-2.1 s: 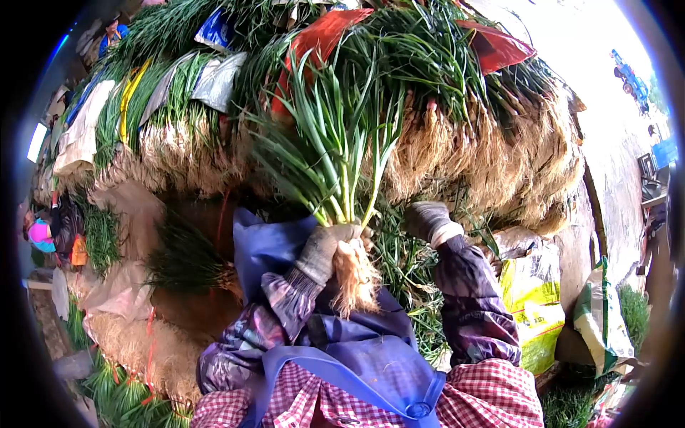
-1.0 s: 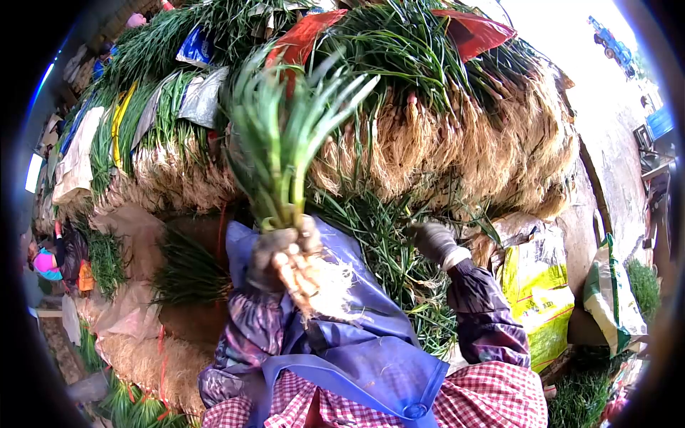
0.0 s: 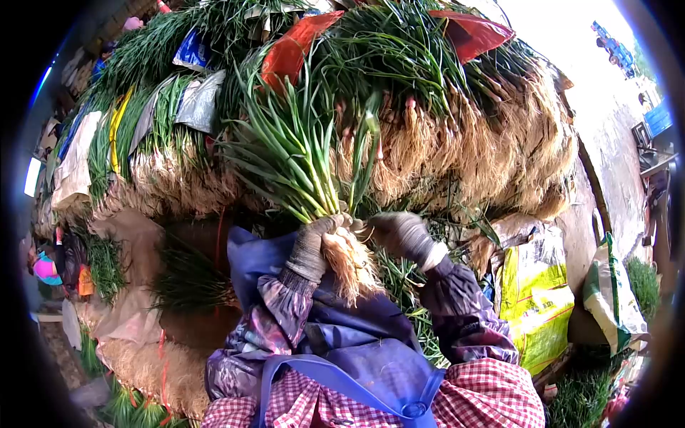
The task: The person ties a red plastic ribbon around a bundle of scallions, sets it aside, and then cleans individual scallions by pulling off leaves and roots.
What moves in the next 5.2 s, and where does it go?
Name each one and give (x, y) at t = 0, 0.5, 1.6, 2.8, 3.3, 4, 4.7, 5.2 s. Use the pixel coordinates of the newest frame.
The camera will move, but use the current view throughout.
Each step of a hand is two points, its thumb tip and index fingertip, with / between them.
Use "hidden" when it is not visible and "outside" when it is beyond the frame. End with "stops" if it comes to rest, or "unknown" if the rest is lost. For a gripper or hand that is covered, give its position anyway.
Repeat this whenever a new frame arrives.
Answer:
bunch of scallions: (320, 203) (312, 212) (309, 210) (250, 200) (261, 181) (303, 207) (297, 216) (297, 215)
single scallion: hidden hidden (343, 177) (271, 183) hidden hidden hidden hidden
single scallion: hidden hidden hidden hidden (351, 101) (326, 172) (327, 194) hidden
left hand: (333, 215)/(342, 215) (328, 227)/(336, 218) (302, 227)/(324, 229) (245, 235)/(250, 227) (257, 202)/(280, 188) (308, 223)/(321, 226) (305, 231)/(319, 232) (303, 233)/(318, 233)
right hand: (378, 226)/(379, 224) (415, 220)/(417, 216) (348, 187)/(329, 193) (395, 248)/(404, 248) (349, 127)/(356, 128) (335, 195)/(338, 186) (360, 250)/(363, 247) (342, 203)/(347, 187)

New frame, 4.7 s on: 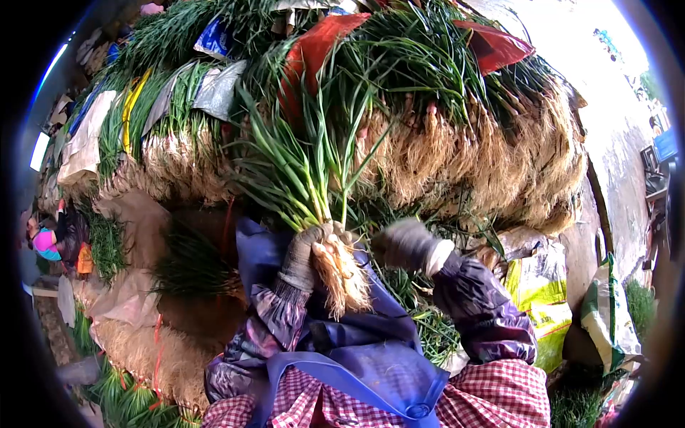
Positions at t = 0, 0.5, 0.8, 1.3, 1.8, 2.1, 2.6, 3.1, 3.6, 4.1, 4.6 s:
bunch of scallions: (315, 210) (315, 208) (301, 206) (253, 184) (304, 190) (305, 198) (283, 199) (272, 192) (288, 199) (292, 206) (255, 185)
single scallion: hidden hidden hidden hidden (353, 151) (337, 168) (313, 173) hidden hidden hidden hidden
single scallion: hidden hidden hidden hidden hidden hidden hidden (346, 124) (326, 174) (336, 183) hidden
left hand: (321, 225)/(335, 227) (320, 227)/(335, 228) (302, 228)/(319, 228) (256, 211)/(274, 172) (303, 207)/(322, 204) (306, 213)/(317, 221) (272, 221)/(281, 229) (259, 209)/(290, 190) (279, 213)/(307, 211) (289, 216)/(313, 217) (247, 218)/(266, 191)
right hand: (373, 249)/(376, 246) (359, 201)/(367, 185) (403, 266)/(398, 254) (379, 189)/(392, 183) (350, 166)/(351, 169) (355, 172)/(350, 174) (353, 206)/(351, 201) (353, 149)/(362, 144) (346, 186)/(344, 178) (368, 177)/(364, 185) (343, 147)/(353, 147)

